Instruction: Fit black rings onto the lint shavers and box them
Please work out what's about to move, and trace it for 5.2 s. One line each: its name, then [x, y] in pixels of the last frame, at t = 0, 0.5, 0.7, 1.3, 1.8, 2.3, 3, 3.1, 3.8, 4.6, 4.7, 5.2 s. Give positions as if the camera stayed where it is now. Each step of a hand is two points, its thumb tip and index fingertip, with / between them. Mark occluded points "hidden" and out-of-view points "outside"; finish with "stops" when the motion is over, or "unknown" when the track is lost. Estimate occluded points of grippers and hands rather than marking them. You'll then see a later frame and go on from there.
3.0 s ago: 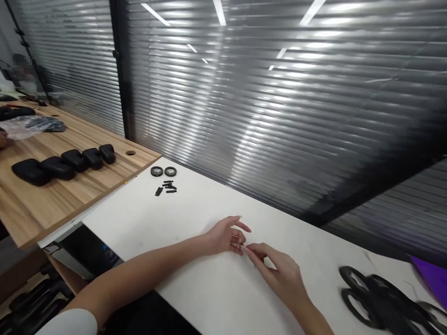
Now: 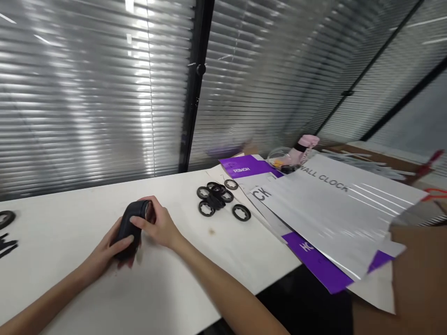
black lint shaver: [131, 226] [124, 226] [122, 227] [119, 224] [128, 231] [123, 237] [112, 253] [112, 252] [112, 260] [110, 254] [108, 255] [98, 250]
black plastic ring: [216, 188] [217, 189] [217, 190] [207, 178] [158, 216] [155, 218] [146, 225] [146, 225] [143, 230] [143, 224] [141, 223] [141, 220]
left hand: [137, 236]/[135, 222] [131, 221]/[134, 241] [129, 218]/[135, 243] [128, 216]/[135, 241] [140, 229]/[146, 222] [134, 223]/[145, 211] [133, 215]/[141, 225] [134, 217]/[144, 224] [133, 220]/[142, 222] [132, 209]/[141, 217] [132, 205]/[142, 221] [122, 199]/[138, 213]
right hand: [130, 218]/[139, 205] [208, 176]/[207, 180] [217, 185]/[220, 189] [212, 172]/[211, 179] [153, 195]/[160, 209] [150, 202]/[141, 211] [140, 225]/[135, 209] [140, 226]/[135, 208] [132, 237]/[139, 221] [133, 231]/[136, 216] [131, 232]/[133, 216] [125, 235]/[132, 216]

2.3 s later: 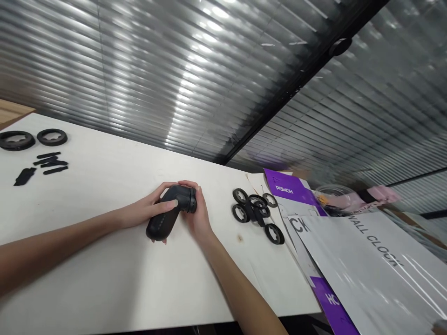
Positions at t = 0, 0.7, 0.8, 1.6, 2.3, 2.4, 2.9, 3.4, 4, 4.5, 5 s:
black lint shaver: [168, 209] [157, 220] [158, 220] [154, 226] [154, 220] [153, 220] [152, 210] [157, 201] [150, 204] [148, 205] [151, 201]
black plastic ring: [192, 200] [182, 203] [182, 203] [179, 207] [177, 200] [177, 199] [175, 195] [171, 184] [155, 187] [156, 191] [159, 187]
left hand: [180, 200]/[181, 187] [181, 191]/[175, 200] [182, 194]/[179, 201] [179, 196]/[176, 198] [179, 184]/[177, 192] [180, 180]/[178, 197] [167, 167]/[173, 186] [159, 161]/[168, 178] [152, 161]/[164, 185] [157, 161]/[164, 186] [149, 155]/[163, 177]
right hand: [196, 184]/[177, 186] [183, 204]/[171, 181] [183, 205]/[172, 180] [173, 212]/[172, 195] [170, 204]/[171, 189] [169, 205]/[169, 188] [160, 203]/[167, 187] [178, 151]/[161, 166] [145, 164]/[142, 185] [152, 168]/[143, 185] [153, 172]/[151, 158]

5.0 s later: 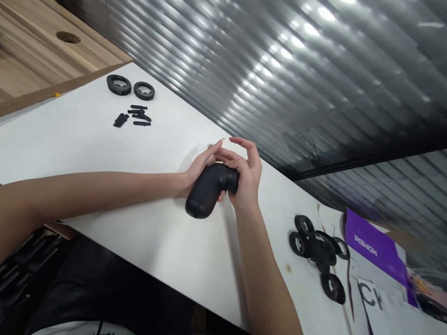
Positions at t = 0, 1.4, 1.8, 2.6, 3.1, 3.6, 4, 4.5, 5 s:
black lint shaver: [209, 188] [207, 190] [202, 189] [202, 188] [204, 185] [216, 183] [212, 182] [212, 179] [212, 176]
black plastic ring: [234, 181] [234, 181] [231, 183] [230, 182] [234, 180] [243, 184] [239, 182] [237, 181] [235, 175]
left hand: [224, 141]/[229, 169] [219, 139]/[233, 172] [223, 144]/[234, 175] [222, 160]/[221, 175] [216, 147]/[228, 172] [235, 176]/[238, 177] [232, 173]/[234, 180] [229, 170]/[233, 179] [226, 166]/[231, 177]
right hand: [226, 161]/[229, 145] [227, 138]/[206, 160] [224, 144]/[210, 168] [214, 151]/[217, 171] [231, 137]/[211, 169] [236, 147]/[219, 169] [232, 149]/[218, 168] [243, 150]/[224, 166] [239, 144]/[222, 161]

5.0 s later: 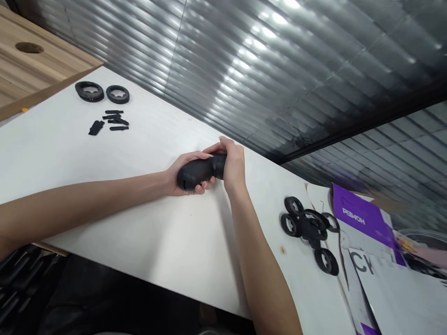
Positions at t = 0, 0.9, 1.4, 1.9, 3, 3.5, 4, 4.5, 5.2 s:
black lint shaver: [199, 171] [190, 148] [191, 147] [190, 145] [191, 146] [188, 147] [189, 150] stops
black plastic ring: [221, 167] [210, 143] [210, 140] [209, 137] [211, 137] [211, 139] [211, 141] stops
left hand: [211, 159]/[217, 169] [206, 144]/[202, 131] [208, 143]/[200, 135] [206, 138]/[197, 131] [209, 140]/[198, 131] [203, 125]/[197, 136] [206, 127]/[198, 133] [209, 131]/[201, 132] [209, 134]/[202, 132]
right hand: [220, 135]/[207, 154] [215, 134]/[207, 140] [221, 133]/[212, 134] [216, 135]/[211, 127] [213, 136]/[209, 128] [212, 135]/[208, 133] [214, 135]/[208, 137] stops

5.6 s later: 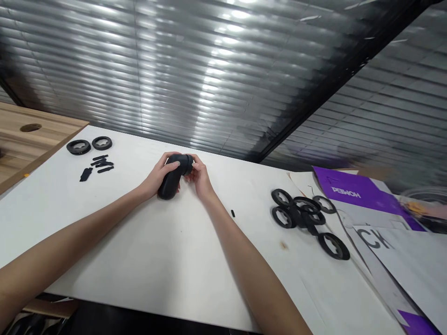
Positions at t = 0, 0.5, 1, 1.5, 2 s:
black lint shaver: [173, 175] [169, 172] [166, 166] [167, 168] [174, 171]
black plastic ring: [189, 164] [185, 160] [182, 155] stops
left hand: [180, 161]/[179, 156] [173, 153]/[179, 159] [166, 154]/[186, 169] [167, 153]/[189, 167] [173, 154]/[187, 179]
right hand: [191, 162]/[183, 160] [189, 167]/[182, 156] [180, 158]/[180, 151] [181, 160]/[180, 154] [186, 156]/[183, 152]

